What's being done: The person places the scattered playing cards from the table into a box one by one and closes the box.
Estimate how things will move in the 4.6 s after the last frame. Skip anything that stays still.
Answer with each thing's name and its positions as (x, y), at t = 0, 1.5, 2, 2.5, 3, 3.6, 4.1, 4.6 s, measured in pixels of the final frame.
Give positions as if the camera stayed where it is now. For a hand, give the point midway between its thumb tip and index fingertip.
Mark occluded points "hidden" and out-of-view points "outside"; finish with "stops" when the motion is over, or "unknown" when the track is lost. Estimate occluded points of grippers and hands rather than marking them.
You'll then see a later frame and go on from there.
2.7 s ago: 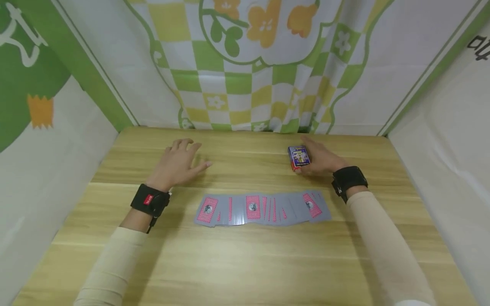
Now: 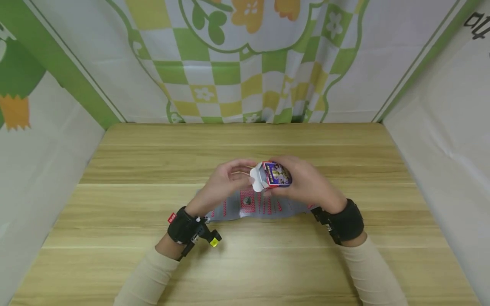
purple and red card box: (276, 174) (266, 183) (261, 187) (261, 185) (271, 172) (272, 173) (270, 177) (269, 179)
left hand: (248, 173) (250, 172) (249, 174) (247, 173) (251, 170) (252, 174) (224, 173) (198, 200)
right hand: (260, 179) (251, 184) (243, 186) (243, 186) (253, 173) (258, 173) (255, 178) (251, 180)

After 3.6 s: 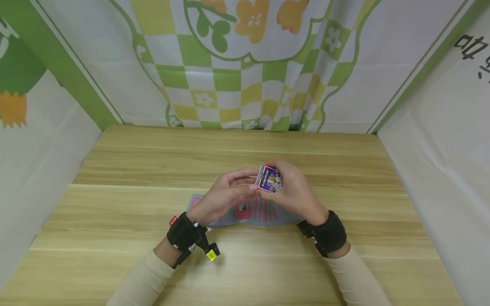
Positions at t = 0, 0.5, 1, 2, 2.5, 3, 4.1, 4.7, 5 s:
purple and red card box: (269, 179) (268, 183) (266, 186) (262, 187) stops
red-backed playing card: (195, 204) (195, 204) (195, 209) (195, 204) (209, 184) (230, 178) (248, 184) (249, 187) hidden
left hand: (250, 179) (222, 178) (195, 204) (192, 202) (207, 181) (227, 174) (238, 176) (241, 187) (226, 186)
right hand: (256, 179) (253, 184) (249, 186) (247, 189) stops

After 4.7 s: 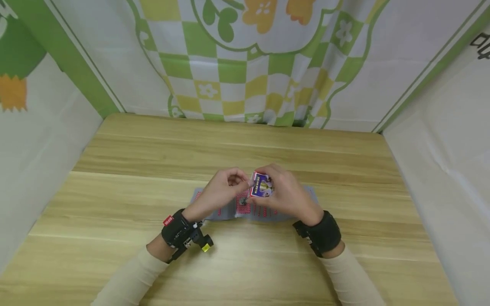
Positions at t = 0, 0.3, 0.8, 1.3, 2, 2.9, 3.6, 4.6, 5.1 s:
red-backed playing card: (198, 201) (198, 201) (200, 206) (198, 205) (208, 195) (235, 177) (241, 177) (252, 181) (253, 183)
left hand: (243, 182) (228, 181) (199, 198) (196, 199) (203, 194) (231, 173) (236, 172) (237, 175) (242, 181)

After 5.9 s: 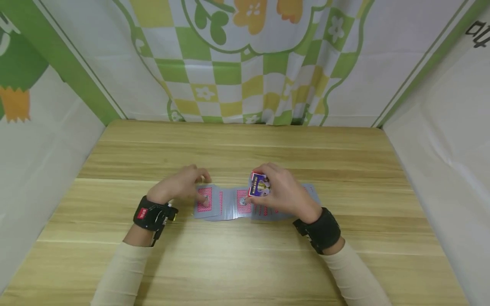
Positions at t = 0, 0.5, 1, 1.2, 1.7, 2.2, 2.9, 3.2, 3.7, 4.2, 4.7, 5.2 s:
red-backed playing card: (204, 200) (203, 199) (202, 202) (204, 205) (219, 195) (236, 180) (240, 177) (244, 177) (253, 180) (252, 183) hidden hidden
left hand: (203, 191) (198, 192) (195, 200) (197, 202) (214, 191) (230, 177) (233, 169) (237, 172) (240, 175) (243, 184) (226, 175) (199, 198)

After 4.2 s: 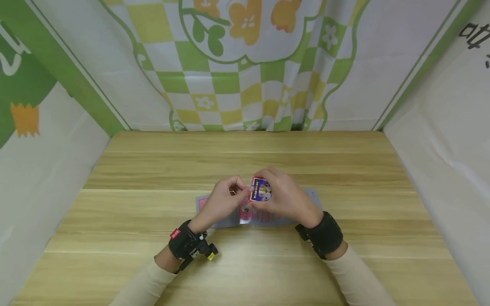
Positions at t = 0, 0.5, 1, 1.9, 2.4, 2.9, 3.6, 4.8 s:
red-backed playing card: (203, 206) (203, 206) (203, 210) (200, 213) (196, 211) (205, 191) (223, 189) (233, 196)
left hand: (243, 190) (226, 181) (201, 204) (198, 208) (197, 205) (211, 183) (229, 177) (238, 190)

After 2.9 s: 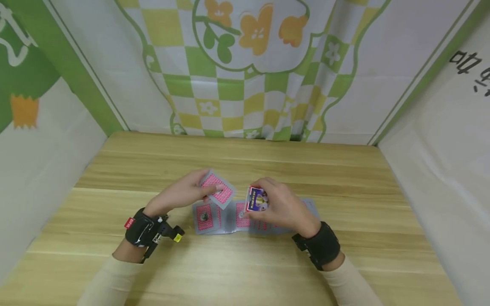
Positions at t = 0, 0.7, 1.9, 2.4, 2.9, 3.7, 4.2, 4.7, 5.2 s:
red-backed playing card: (217, 190) (236, 188) (247, 196) hidden hidden hidden hidden hidden hidden
red-backed playing card: (204, 218) (204, 218) (204, 218) (205, 216) (205, 215) (209, 201) (227, 192) (237, 193) (245, 194)
left hand: (213, 187) (231, 181) (239, 195) (209, 204) (198, 213) (204, 197) (222, 189) (234, 190) (231, 190)

